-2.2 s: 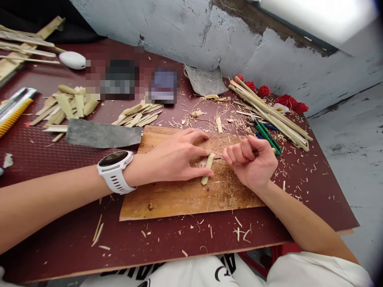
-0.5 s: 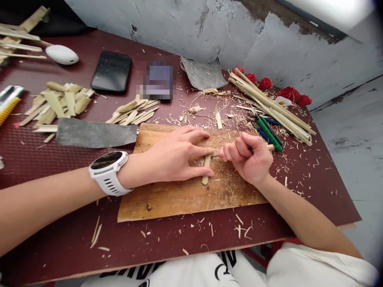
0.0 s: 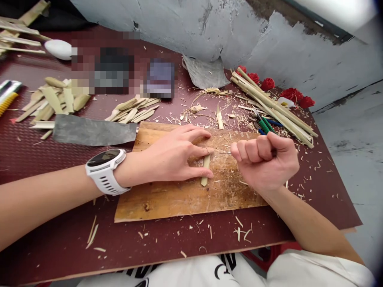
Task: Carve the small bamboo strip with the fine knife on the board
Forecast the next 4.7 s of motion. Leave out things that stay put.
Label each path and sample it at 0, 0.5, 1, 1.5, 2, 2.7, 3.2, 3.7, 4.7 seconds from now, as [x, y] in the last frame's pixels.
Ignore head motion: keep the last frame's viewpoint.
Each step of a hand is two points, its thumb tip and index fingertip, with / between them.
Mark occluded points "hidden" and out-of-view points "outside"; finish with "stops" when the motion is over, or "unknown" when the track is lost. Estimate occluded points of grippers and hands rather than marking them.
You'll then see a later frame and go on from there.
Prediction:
small bamboo strip: [206, 169] [206, 170] [205, 169] [205, 169] [205, 169] [205, 170] [206, 170] [211, 156] [210, 160]
fine carving knife with wooden handle: [257, 152] [244, 153] [244, 153] [246, 155] [243, 155] [244, 159] [262, 163] [262, 161] [247, 167]
left hand: [213, 177]/[214, 156] [213, 179]/[212, 157] [213, 179]/[211, 157] [213, 177]/[212, 157] [214, 178]/[213, 158] [213, 178]/[214, 157] [213, 175]/[212, 153] [212, 177]/[201, 164] [211, 175]/[215, 161]
right hand: [262, 130]/[266, 159] [247, 131]/[256, 159] [247, 131]/[255, 159] [250, 135]/[259, 161] [247, 131]/[255, 159] [242, 139]/[253, 165] [270, 138]/[273, 170] [271, 137]/[271, 169] [250, 146]/[256, 173]

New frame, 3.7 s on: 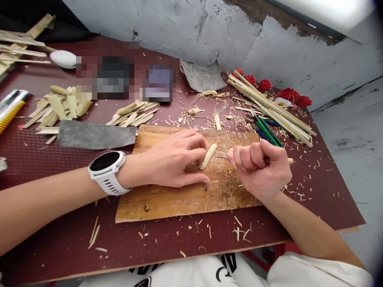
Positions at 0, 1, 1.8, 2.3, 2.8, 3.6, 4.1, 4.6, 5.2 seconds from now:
fine carving knife with wooden handle: [257, 159] [243, 166] [243, 166] [246, 166] [250, 165] [240, 171] [234, 173] stops
left hand: [210, 177]/[199, 164] [209, 175]/[213, 162] [208, 174]/[215, 164] [208, 175]/[216, 162] [208, 175]/[216, 157] [208, 176]/[217, 157] [208, 176]/[216, 157] [208, 175]/[216, 160] [208, 175]/[217, 161]
right hand: [264, 136]/[267, 167] [245, 145]/[252, 172] [245, 147]/[254, 172] [249, 148]/[255, 174] [228, 158]/[263, 154] [233, 176]/[234, 172] [236, 177]/[217, 164] [234, 180]/[218, 166] [229, 178]/[214, 165]

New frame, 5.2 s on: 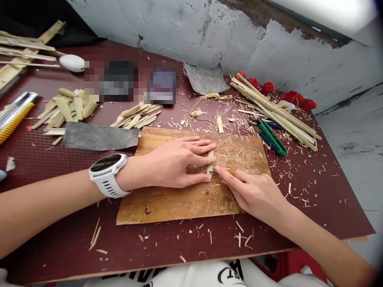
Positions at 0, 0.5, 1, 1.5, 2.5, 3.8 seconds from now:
left hand: [210, 179]/[218, 164] [210, 178]/[218, 164] [209, 178]/[218, 164] [209, 178]/[218, 164] [209, 178]/[218, 166] [213, 144]/[207, 139]
right hand: [231, 181]/[216, 168] [237, 182]/[219, 168] [239, 184]/[219, 170] [235, 181]/[221, 168] [235, 181]/[217, 168] [232, 179]/[223, 165]

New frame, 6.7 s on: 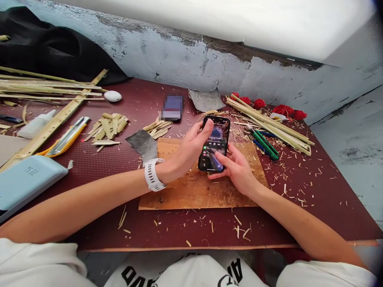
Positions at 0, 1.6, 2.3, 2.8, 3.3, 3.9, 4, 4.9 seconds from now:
small bamboo strip: [210, 165] [210, 165] [210, 165] [210, 165] [210, 165] [210, 165] [210, 165] [209, 155]
fine carving knife with wooden handle: hidden hidden [227, 163] [225, 163] [225, 164] [229, 163] [229, 161] [230, 150]
black smartphone: [214, 143] [213, 147] [193, 122] hidden hidden [128, 106] stops
left hand: [214, 120]/[219, 128] [207, 122]/[216, 128] [181, 89]/[194, 106] unknown
right hand: [215, 153]/[214, 144] [217, 149]/[210, 145] [224, 145]/[220, 137] [219, 157]/[230, 162] [219, 162]/[230, 165] [223, 162]/[230, 165] [225, 158]/[232, 163] [226, 149]/[233, 152]

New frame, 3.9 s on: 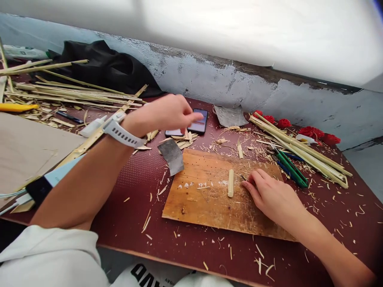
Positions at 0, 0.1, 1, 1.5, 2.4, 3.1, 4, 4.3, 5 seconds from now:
small bamboo strip: [231, 183] [231, 183] [232, 173] hidden hidden [233, 185] stops
fine carving knife with wooden handle: [251, 183] [252, 181] [255, 170] [259, 171] [251, 176] stops
left hand: [204, 120]/[188, 130] [221, 154]/[201, 160] [229, 193]/[232, 194] [239, 181]/[241, 179] [231, 181]/[233, 179] [178, 115]/[173, 117] [188, 109]/[174, 120] [188, 110]/[174, 121] [184, 109]/[174, 118]
right hand: [245, 182]/[252, 186] [248, 178]/[254, 183] [251, 169]/[257, 173] [243, 171]/[251, 180] [238, 180]/[237, 181] stops

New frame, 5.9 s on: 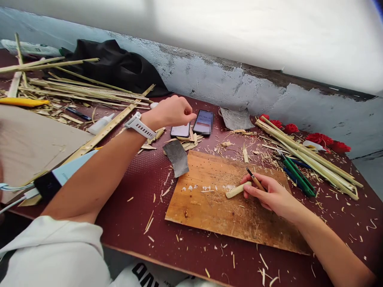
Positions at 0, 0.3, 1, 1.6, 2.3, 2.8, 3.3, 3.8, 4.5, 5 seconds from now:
small bamboo strip: [238, 191] [237, 185] [249, 178] [251, 189] [232, 189] [226, 180] [222, 174] stops
fine carving knife with wooden handle: [257, 181] [260, 178] [267, 179] [270, 192] [272, 186] [256, 185] [257, 191] stops
left hand: [194, 118]/[187, 124] [239, 165]/[226, 162] [236, 181]/[240, 183] [241, 191]/[243, 192] [233, 189]/[235, 187] [221, 177]/[225, 181] [216, 150]/[215, 155] [190, 122]/[184, 115] unknown
right hand: [243, 185]/[241, 186] [246, 181]/[244, 181] [249, 180]/[250, 183] [252, 193]/[251, 190] [266, 193]/[262, 170] [258, 191]/[253, 182] [253, 192]/[250, 184] [253, 193]/[250, 187] [254, 196]/[250, 189] [253, 193]/[250, 188]

